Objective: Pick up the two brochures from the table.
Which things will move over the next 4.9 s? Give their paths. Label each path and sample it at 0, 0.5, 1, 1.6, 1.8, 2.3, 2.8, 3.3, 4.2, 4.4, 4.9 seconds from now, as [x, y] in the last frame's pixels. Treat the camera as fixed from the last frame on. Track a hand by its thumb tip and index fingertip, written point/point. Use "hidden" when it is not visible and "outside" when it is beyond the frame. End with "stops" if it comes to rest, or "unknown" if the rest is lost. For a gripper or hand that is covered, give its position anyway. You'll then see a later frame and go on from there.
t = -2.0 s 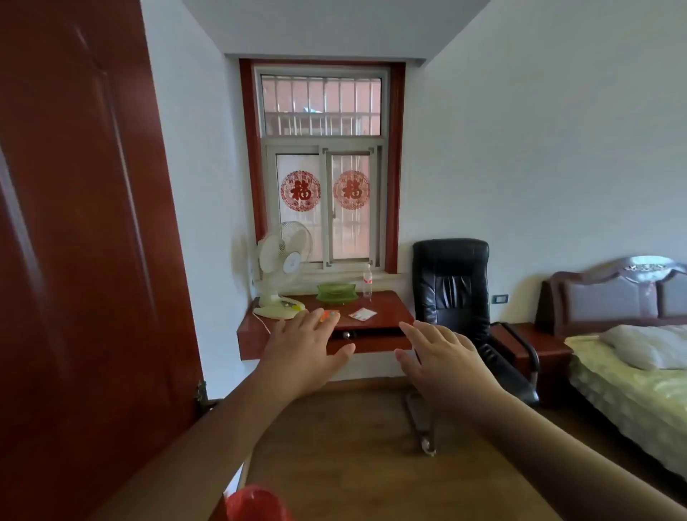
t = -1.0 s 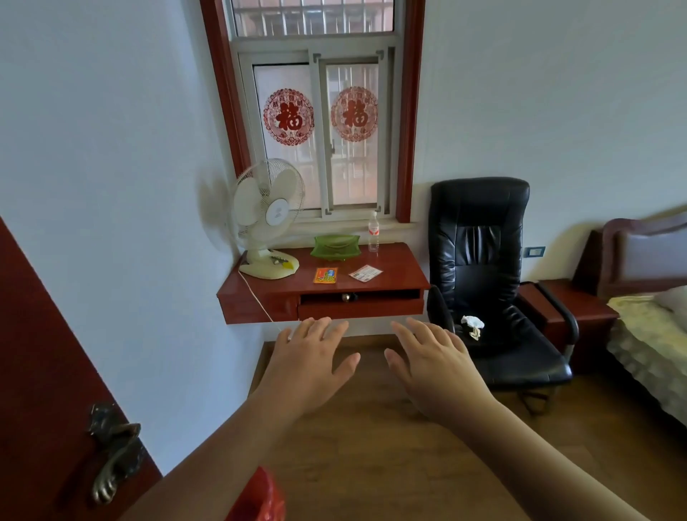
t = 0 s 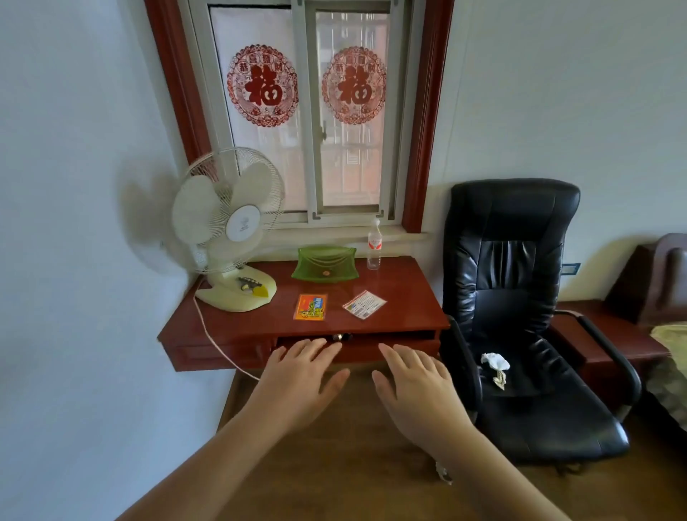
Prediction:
orange packet with cartoon print: [311, 307] [311, 307] [311, 307] [311, 307] [311, 307] [314, 310] [314, 309] [313, 309] [317, 285] [318, 288] [311, 298]
white packet with text and barcode: [364, 304] [364, 304] [364, 304] [364, 304] [364, 304] [363, 312] [363, 314] [366, 313] [356, 296] [354, 293] [351, 301]
left hand: [346, 365]/[339, 336] [329, 309]/[322, 295] [317, 297]/[314, 285] [328, 300]/[327, 288] [322, 304]/[316, 293] [320, 307]/[294, 305] [320, 308]/[297, 304] [319, 308]/[296, 305] [314, 281]/[315, 278] [312, 281]/[316, 281] [305, 289]/[309, 288]
right hand: [373, 368]/[380, 337] [357, 304]/[364, 285] [342, 289]/[348, 281] [358, 289]/[363, 287] [366, 293]/[370, 293] [364, 302]/[388, 313] [365, 304]/[387, 313] [371, 303]/[377, 308] [357, 282]/[355, 289] [354, 280]/[352, 287] [349, 290]/[348, 295]

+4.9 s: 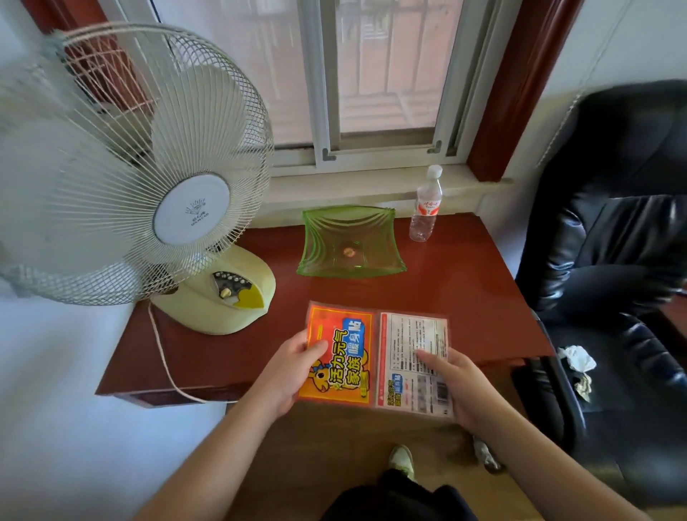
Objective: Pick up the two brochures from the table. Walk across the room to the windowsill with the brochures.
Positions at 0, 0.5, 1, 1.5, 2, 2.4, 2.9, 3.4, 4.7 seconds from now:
orange packet with cartoon print: [339, 354] [404, 394] outside outside outside outside hidden hidden hidden
white packet with text and barcode: [414, 363] [499, 432] outside outside outside outside hidden hidden hidden
left hand: [327, 340]/[334, 334] [397, 375]/[406, 372] [635, 512]/[645, 517] outside outside outside unknown
right hand: [415, 353]/[409, 353] [511, 421]/[499, 417] outside outside outside unknown

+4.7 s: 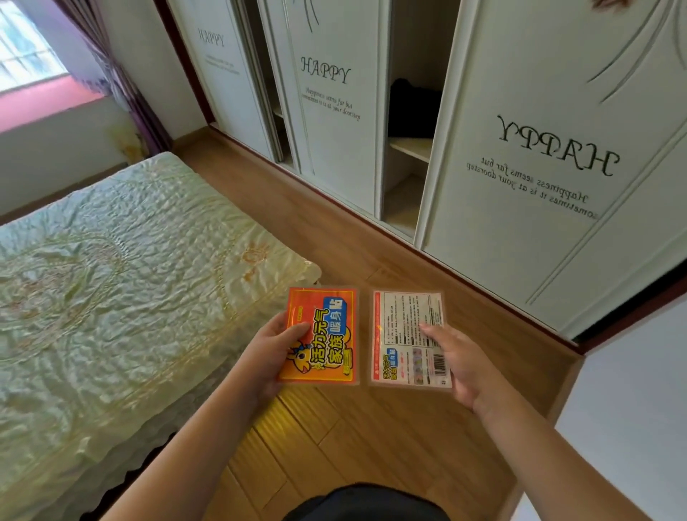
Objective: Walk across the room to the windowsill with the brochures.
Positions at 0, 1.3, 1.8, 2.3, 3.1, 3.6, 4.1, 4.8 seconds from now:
orange packet with cartoon print: [321, 334] [342, 163] [319, 138] [292, 114] [268, 89] [230, 84] [211, 67] [188, 54]
white packet with text and barcode: [410, 338] [391, 160] [360, 135] [329, 108] [297, 87] [258, 79] [235, 64] [212, 52]
left hand: [310, 326]/[313, 316] [331, 156]/[335, 154] [309, 133]/[312, 131] [283, 110]/[286, 108] [260, 86]/[262, 84] [221, 81]/[223, 81] [203, 65]/[205, 64] [180, 51]/[181, 51]
right hand: [418, 326]/[409, 326] [395, 150]/[389, 156] [363, 127]/[360, 132] [331, 101]/[328, 106] [299, 81]/[295, 85] [259, 73]/[256, 78] [236, 58]/[233, 62] [212, 46]/[210, 51]

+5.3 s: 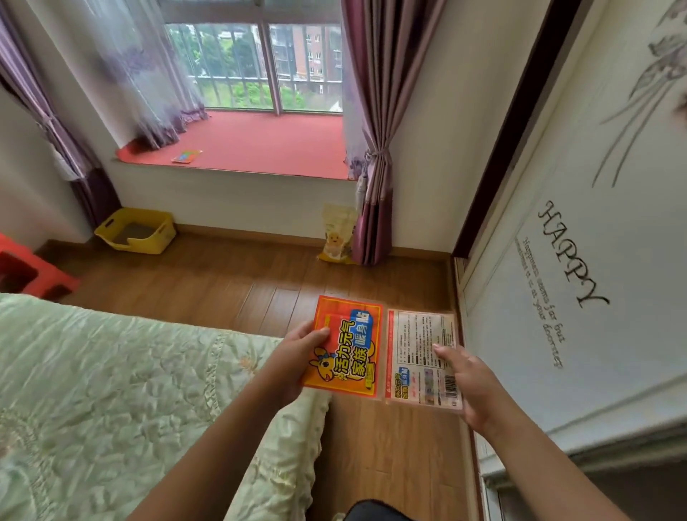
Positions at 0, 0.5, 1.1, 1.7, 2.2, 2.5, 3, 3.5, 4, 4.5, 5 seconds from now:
orange packet with cartoon print: [347, 346] [352, 272] [348, 203] [288, 166] [261, 151] [250, 139] [207, 139] [157, 130] [143, 116] [121, 115] [115, 110]
white packet with text and barcode: [423, 358] [409, 280] [393, 201] [323, 163] [291, 142] [278, 134] [233, 132] [187, 121] [173, 112] [153, 108] [153, 105]
left hand: [330, 332]/[337, 325] [340, 260]/[345, 258] [339, 194]/[340, 196] [279, 158]/[281, 162] [252, 147]/[254, 146] [241, 136]/[243, 136] [197, 136]/[198, 136] [147, 128]/[148, 126] [134, 114]/[135, 112] [110, 112]/[113, 110] [107, 107]/[111, 104]
right hand: [435, 347]/[425, 344] [418, 270]/[409, 270] [398, 191]/[391, 194] [325, 155]/[319, 160] [292, 137]/[287, 139] [278, 129]/[274, 132] [233, 127]/[229, 130] [189, 116]/[185, 118] [173, 107]/[170, 109] [153, 103]/[151, 106] [154, 101]/[153, 103]

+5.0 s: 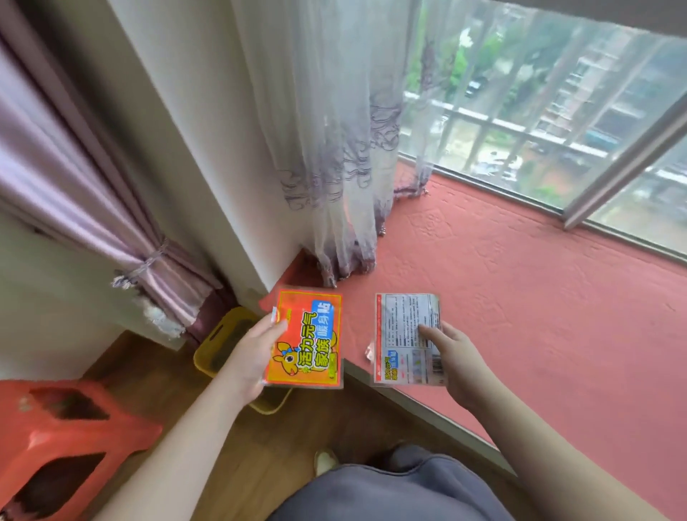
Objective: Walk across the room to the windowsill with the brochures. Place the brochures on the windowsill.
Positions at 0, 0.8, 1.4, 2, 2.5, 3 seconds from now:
orange packet with cartoon print: [307, 338] [391, 311] [399, 321] [398, 342] hidden hidden
white packet with text and barcode: [410, 339] [449, 330] [406, 321] [398, 347] stops
left hand: [287, 321]/[298, 314] [381, 290]/[387, 296] [393, 305]/[402, 306] [387, 328]/[394, 338] [380, 328]/[382, 328] [383, 330]/[382, 324]
right hand: [418, 325]/[409, 325] [459, 323]/[450, 320] [416, 317]/[411, 312] [419, 353]/[415, 352] [416, 352]/[417, 348] [418, 351]/[420, 349]

